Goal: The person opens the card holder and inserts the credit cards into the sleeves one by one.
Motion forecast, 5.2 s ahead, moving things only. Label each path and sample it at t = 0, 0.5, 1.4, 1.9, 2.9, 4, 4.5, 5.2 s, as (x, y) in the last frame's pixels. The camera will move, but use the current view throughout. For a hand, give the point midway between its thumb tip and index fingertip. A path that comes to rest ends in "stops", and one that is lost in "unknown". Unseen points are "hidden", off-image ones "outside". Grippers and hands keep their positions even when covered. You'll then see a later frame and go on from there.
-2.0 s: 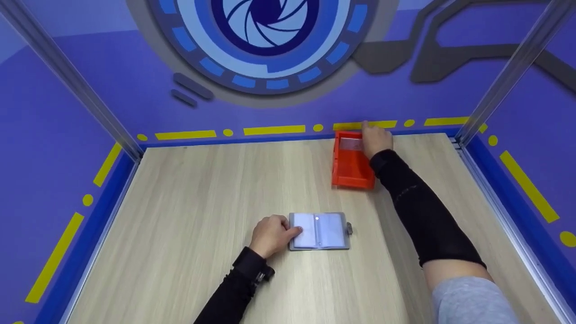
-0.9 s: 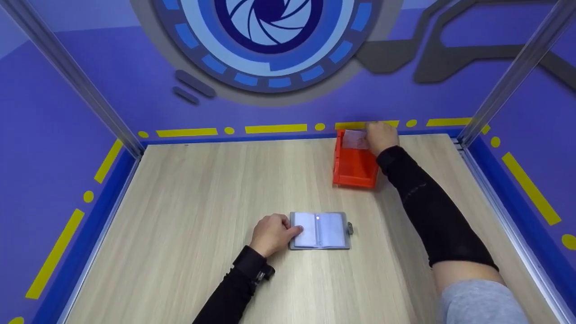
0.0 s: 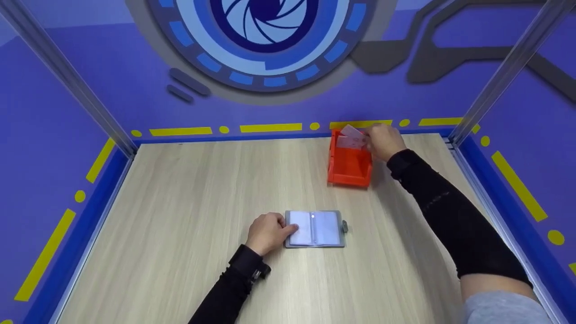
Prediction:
pale pink credit card: (354, 136) (346, 140) (327, 180) (322, 213) (317, 224) (310, 225) (307, 225) (302, 227)
right hand: (367, 142) (358, 150) (341, 191) (337, 220) (334, 231) (326, 235) (325, 236) (317, 238)

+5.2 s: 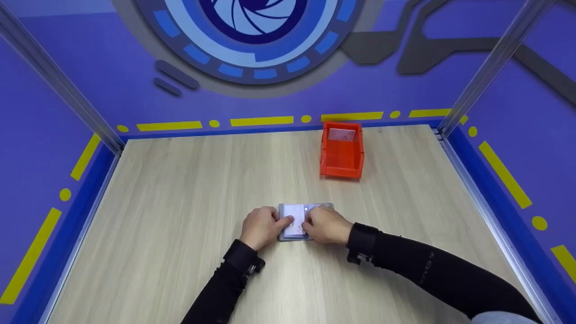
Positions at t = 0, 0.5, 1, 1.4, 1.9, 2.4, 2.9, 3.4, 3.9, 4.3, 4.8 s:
right hand: (310, 231) (308, 231) (315, 219) (324, 211) (328, 214) (324, 212) (327, 212) (324, 210) (311, 207) (302, 208) (296, 211)

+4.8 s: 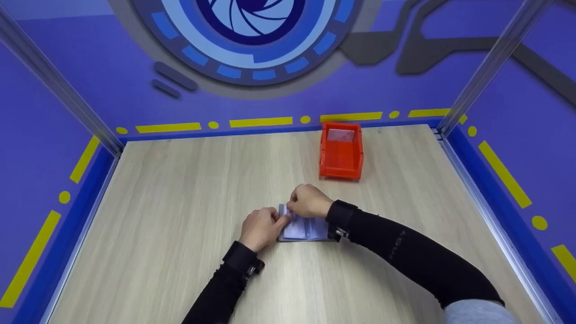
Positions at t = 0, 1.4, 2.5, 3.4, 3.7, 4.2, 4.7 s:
pale pink credit card: (340, 135) (340, 135) (340, 135) (341, 130) (341, 131) (342, 128) (342, 116)
right hand: (295, 212) (354, 142) (357, 128) stops

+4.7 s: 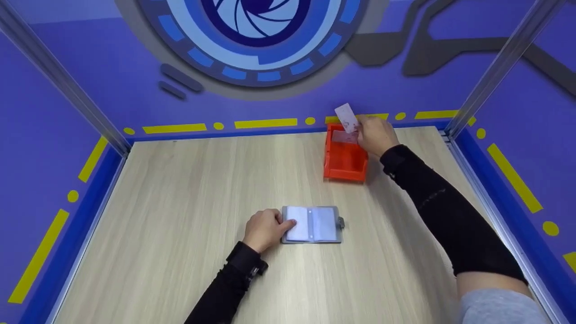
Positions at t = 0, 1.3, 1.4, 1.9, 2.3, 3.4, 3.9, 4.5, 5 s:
pale pink credit card: (347, 118) (323, 198) (321, 206) (319, 219) (314, 220) (309, 221) (307, 222) (304, 222) (300, 222)
right hand: (361, 130) (339, 213) (339, 219) (338, 229) (331, 231) (326, 236) (324, 237) (323, 236) (317, 237)

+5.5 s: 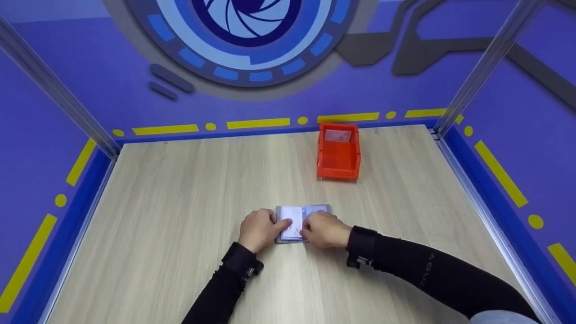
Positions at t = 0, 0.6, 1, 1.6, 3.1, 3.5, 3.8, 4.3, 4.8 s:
right hand: (309, 238) (310, 226) (322, 206) (325, 215) (315, 208) (303, 207) (298, 210) (296, 213) (296, 206)

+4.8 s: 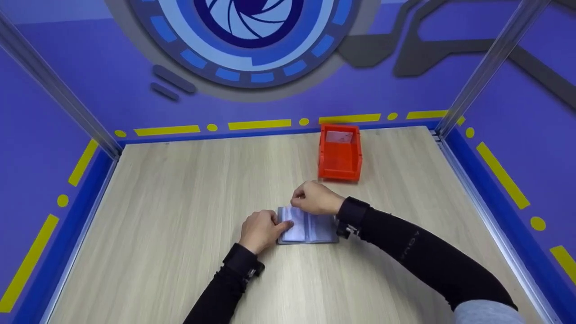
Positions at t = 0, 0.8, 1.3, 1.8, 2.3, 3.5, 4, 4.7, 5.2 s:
pale pink credit card: (339, 137) (339, 137) (339, 137) (339, 137) (338, 136) (342, 125) (324, 150) (317, 201) (319, 216)
right hand: (297, 207) (341, 152) (354, 140) (351, 132) (354, 126) (355, 135) (338, 164) (335, 211) (338, 224)

